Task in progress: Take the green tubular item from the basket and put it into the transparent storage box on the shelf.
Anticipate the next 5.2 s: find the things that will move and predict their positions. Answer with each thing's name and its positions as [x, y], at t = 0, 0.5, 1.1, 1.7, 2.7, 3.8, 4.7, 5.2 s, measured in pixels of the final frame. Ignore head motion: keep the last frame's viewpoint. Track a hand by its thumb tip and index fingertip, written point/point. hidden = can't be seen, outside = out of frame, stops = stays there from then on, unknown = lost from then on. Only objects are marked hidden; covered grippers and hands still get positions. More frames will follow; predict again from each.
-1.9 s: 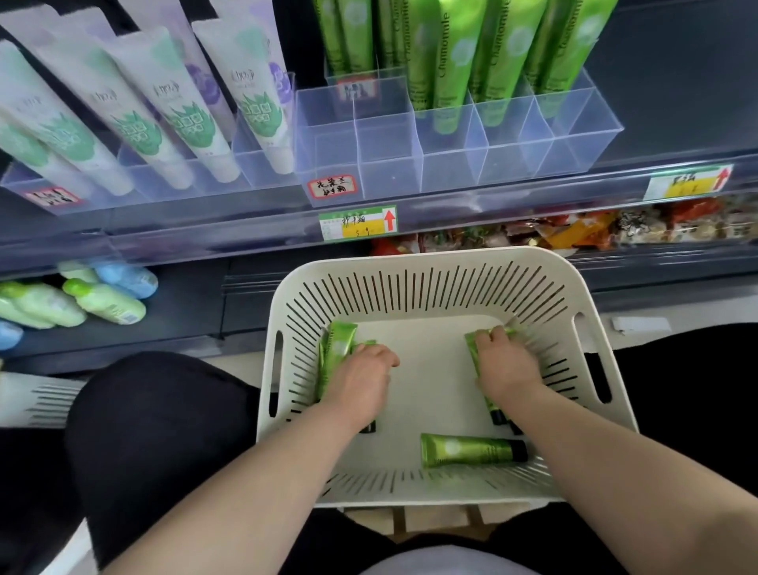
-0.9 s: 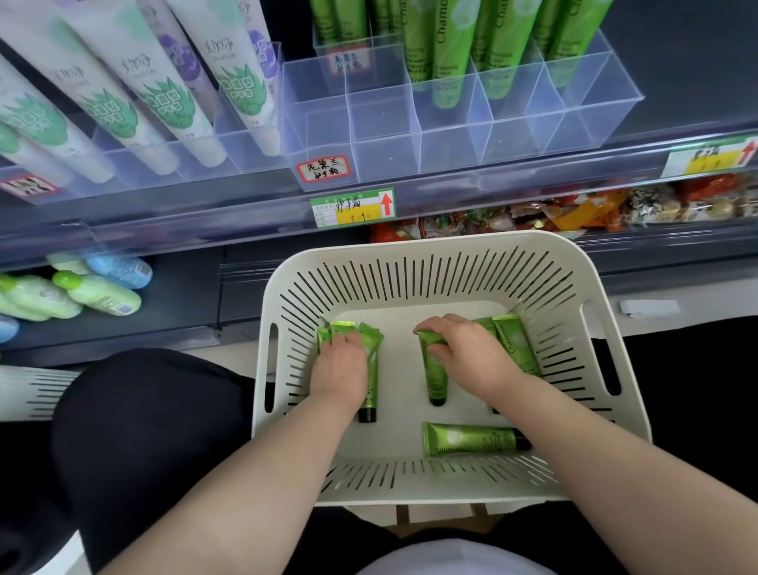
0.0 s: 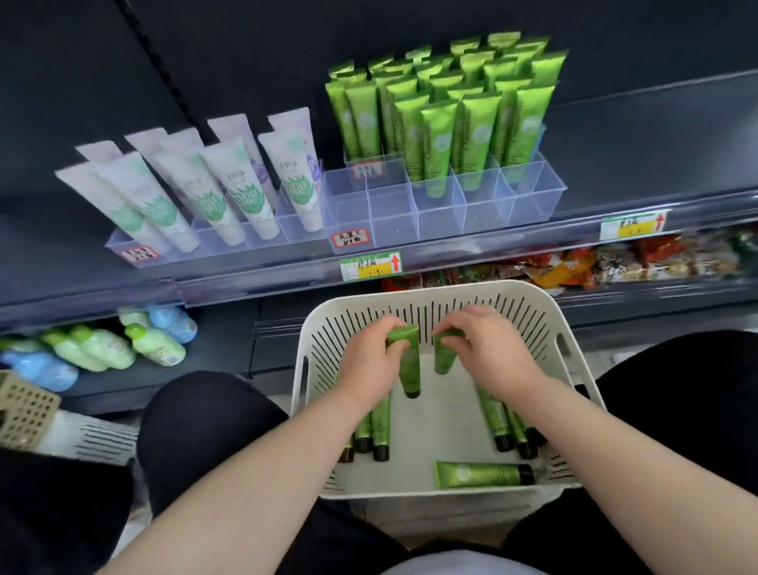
green hand cream tube: [409, 362] [389, 191] [378, 149] [377, 151] [369, 151] stops
green hand cream tube: [445, 351] [464, 197] [454, 149] [426, 140] [387, 158] stops
green hand cream tube: [381, 424] [381, 424] [381, 424] [381, 424] [381, 424] [381, 424] [381, 424] [386, 395]
green hand cream tube: [494, 415] [494, 415] [494, 415] [494, 415] [494, 415] [494, 415] [460, 384] [467, 410]
left hand: [410, 340]/[413, 334] [374, 145]/[379, 134] [367, 96]/[373, 86] [359, 124]/[370, 97] [344, 210]/[360, 180] [383, 382]/[395, 359] [387, 395]/[393, 381] [381, 416]/[388, 406]
right hand: [445, 337]/[435, 333] [474, 143]/[459, 134] [461, 95]/[446, 90] [432, 77]/[421, 71] [390, 109]/[375, 99] [480, 364]/[464, 351] [472, 400]/[461, 358] [468, 396]/[449, 375]

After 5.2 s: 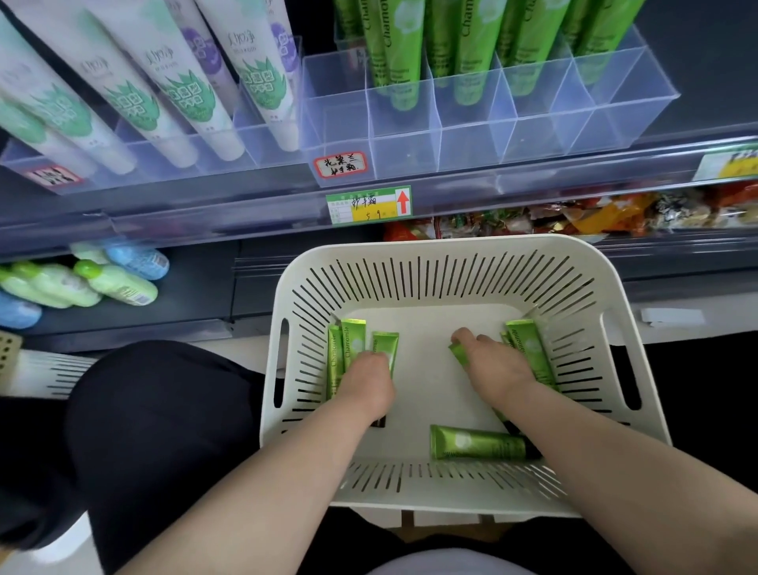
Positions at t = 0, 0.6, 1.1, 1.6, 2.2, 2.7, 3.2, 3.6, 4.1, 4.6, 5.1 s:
green hand cream tube: [384, 362] [405, 353] [393, 347] [363, 213] outside [321, 30] [307, 32] stops
green hand cream tube: [474, 373] [462, 358] [461, 337] [469, 215] [432, 8] outside outside [330, 19] [338, 31] [341, 40] [341, 40]
left hand: [377, 377]/[386, 365] [394, 357]/[396, 326] [395, 314]/[403, 303] [346, 156]/[362, 127] outside outside [272, 52]/[289, 25] [267, 108]/[294, 71] [285, 115]/[315, 77] [379, 242]/[404, 228] [406, 336]/[427, 323]
right hand: [477, 360]/[457, 334] [462, 336]/[442, 313] [467, 326]/[450, 301] [495, 163]/[467, 136] outside outside outside outside outside [480, 198]/[457, 174] [514, 363]/[499, 330]

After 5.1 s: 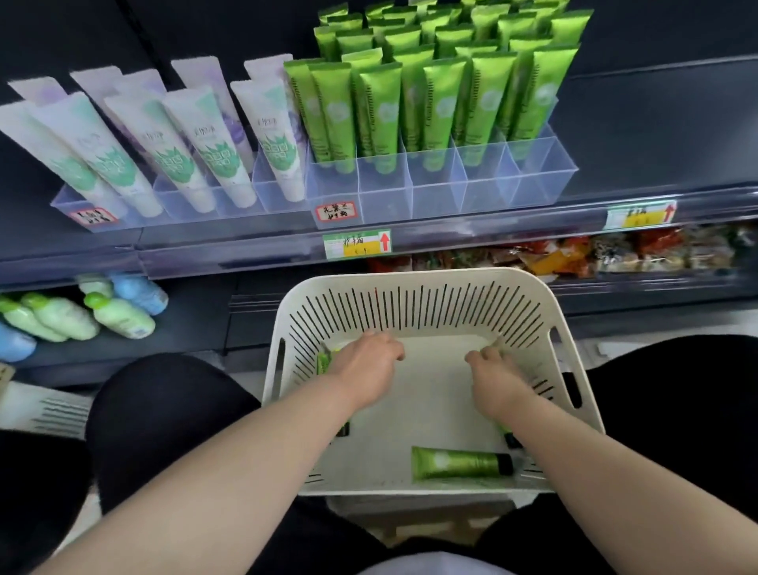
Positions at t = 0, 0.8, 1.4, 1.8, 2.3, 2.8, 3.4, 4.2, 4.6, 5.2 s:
green hand cream tube: [507, 432] [507, 432] [507, 432] [507, 432] [461, 424] [436, 385] [409, 276] [486, 139] [515, 93] [514, 137]
green hand cream tube: hidden hidden [456, 397] [460, 381] [466, 392] [459, 369] [481, 269] [539, 136] [542, 138] [548, 131]
left hand: [389, 356]/[406, 346] [377, 395]/[390, 384] [377, 397]/[388, 387] [391, 396]/[396, 384] [412, 402]/[410, 396] [409, 357]/[413, 357] [377, 217]/[393, 225] [466, 47]/[477, 56] outside [539, 63]/[544, 54]
right hand: [483, 383]/[470, 355] [481, 383]/[474, 353] [466, 393]/[442, 369] [463, 351]/[443, 343] [472, 360]/[450, 354] [467, 348]/[447, 339] [505, 239]/[480, 223] [588, 83]/[553, 62] [589, 84]/[571, 50] [594, 142]/[582, 88]

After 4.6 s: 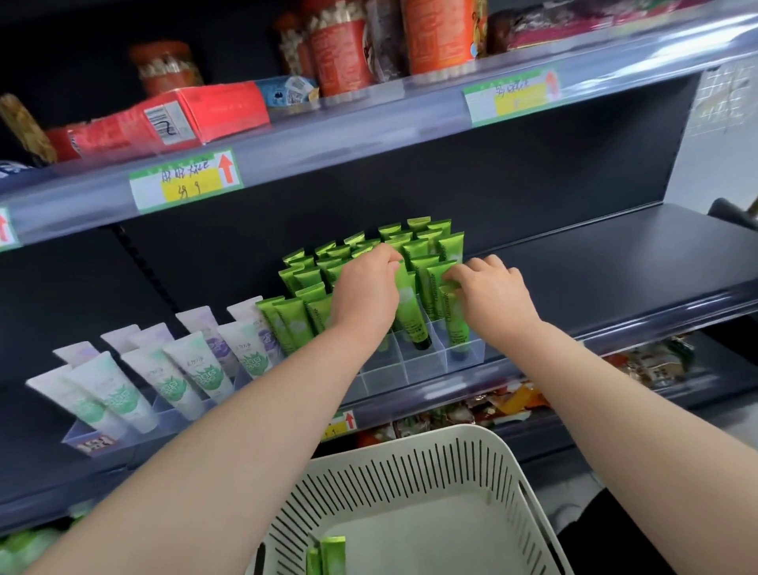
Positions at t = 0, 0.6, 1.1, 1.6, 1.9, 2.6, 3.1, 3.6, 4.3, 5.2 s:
green hand cream tube: [410, 308] [426, 327] [431, 319] stops
green hand cream tube: outside outside outside outside outside outside [433, 573] outside [417, 504] [375, 336]
green hand cream tube: [334, 557] [334, 557] [334, 557] [334, 557] [334, 557] [333, 565] outside outside [367, 502] [313, 340]
left hand: [386, 255]/[396, 254] [424, 284]/[428, 275] [387, 326]/[390, 308] [346, 479]/[348, 458] [350, 562]/[354, 538] outside/[348, 565] outside outside/[362, 574] [361, 490]/[362, 475] [285, 324]/[287, 304]
right hand: [466, 287]/[447, 268] [481, 324]/[459, 293] [464, 367]/[441, 339] [426, 497]/[400, 471] [440, 571]/[414, 544] outside [414, 544]/[422, 533] [417, 544]/[405, 528] [422, 489]/[402, 471] [383, 315]/[354, 298]

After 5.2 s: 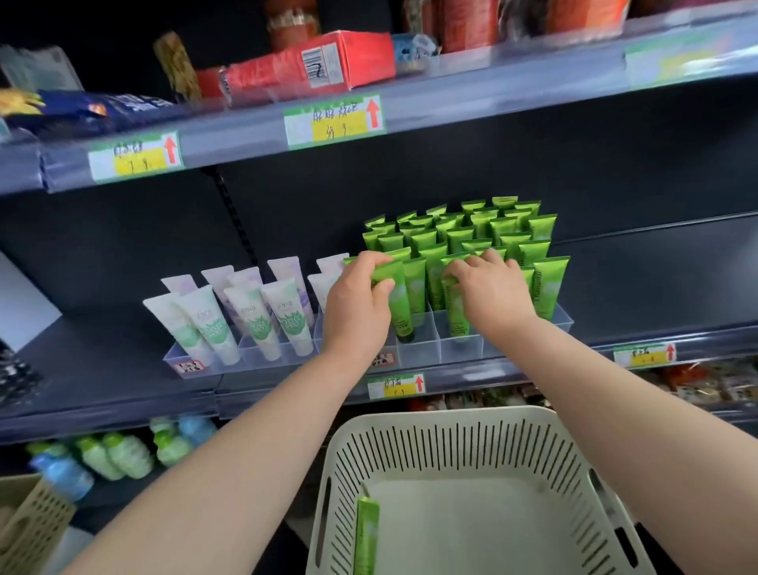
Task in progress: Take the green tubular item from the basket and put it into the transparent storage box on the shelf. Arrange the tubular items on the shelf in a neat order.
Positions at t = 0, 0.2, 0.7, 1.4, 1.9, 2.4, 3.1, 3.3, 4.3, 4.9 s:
green hand cream tube: [398, 300] [411, 297] [412, 317] [416, 323] stops
green hand cream tube: [366, 536] [366, 536] [366, 536] [366, 536] [366, 536] [371, 525] [410, 552] [419, 548] [372, 297] [372, 311]
left hand: [386, 277]/[391, 258] [400, 270]/[406, 254] [407, 285]/[414, 269] [399, 352]/[401, 333] [392, 480]/[392, 458] [379, 557]/[374, 537] [395, 558]/[391, 542] [406, 552]/[407, 546] [366, 275]/[365, 255] [360, 279]/[367, 264]
right hand: [473, 284]/[445, 264] [473, 284]/[450, 260] [475, 302]/[453, 274] [467, 394]/[444, 372] [454, 483]/[433, 458] [459, 533]/[437, 507] [457, 532]/[443, 510] [458, 531]/[444, 508] [461, 363]/[444, 336] [466, 360]/[451, 332]

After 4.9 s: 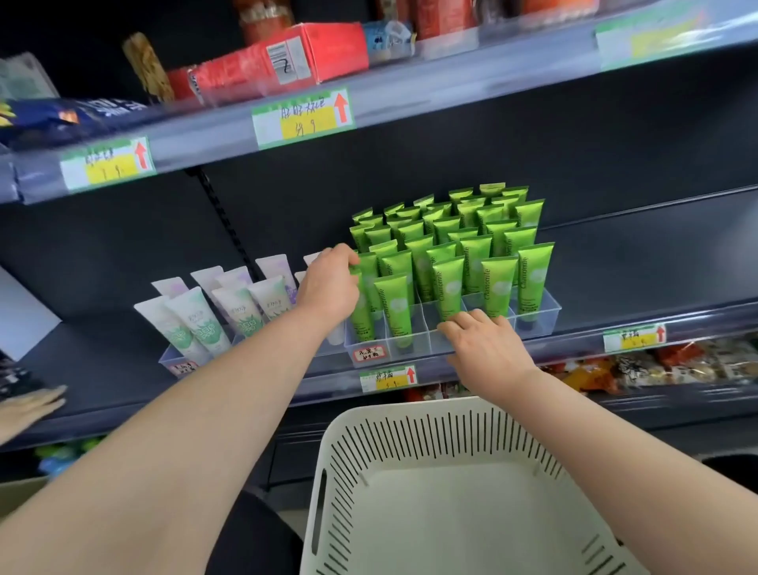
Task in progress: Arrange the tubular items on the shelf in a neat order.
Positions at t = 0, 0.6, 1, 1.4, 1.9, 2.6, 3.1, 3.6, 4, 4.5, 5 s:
green hand cream tube: [360, 306] [350, 283] [350, 283] [350, 283] hidden hidden hidden hidden hidden hidden hidden
green hand cream tube: hidden [498, 244] [498, 244] [498, 244] [515, 235] [520, 234] [521, 227] [508, 222] [502, 214] stops
left hand: [347, 275]/[353, 259] [477, 246]/[478, 229] [484, 256]/[489, 238] [497, 233]/[500, 218] [517, 220]/[516, 217] [523, 204]/[519, 214] [504, 212]/[507, 215] [509, 214]/[510, 203] [479, 242]/[489, 226] [474, 238]/[500, 213] [488, 230]/[491, 207]
right hand: [455, 351]/[439, 324] [543, 313]/[530, 295] [547, 318]/[534, 304] [570, 254]/[566, 241] [532, 248]/[522, 244] [564, 228]/[546, 227] [562, 227]/[546, 227] [538, 236]/[527, 234] [510, 275]/[493, 264] [516, 272]/[491, 260] [499, 250]/[490, 252]

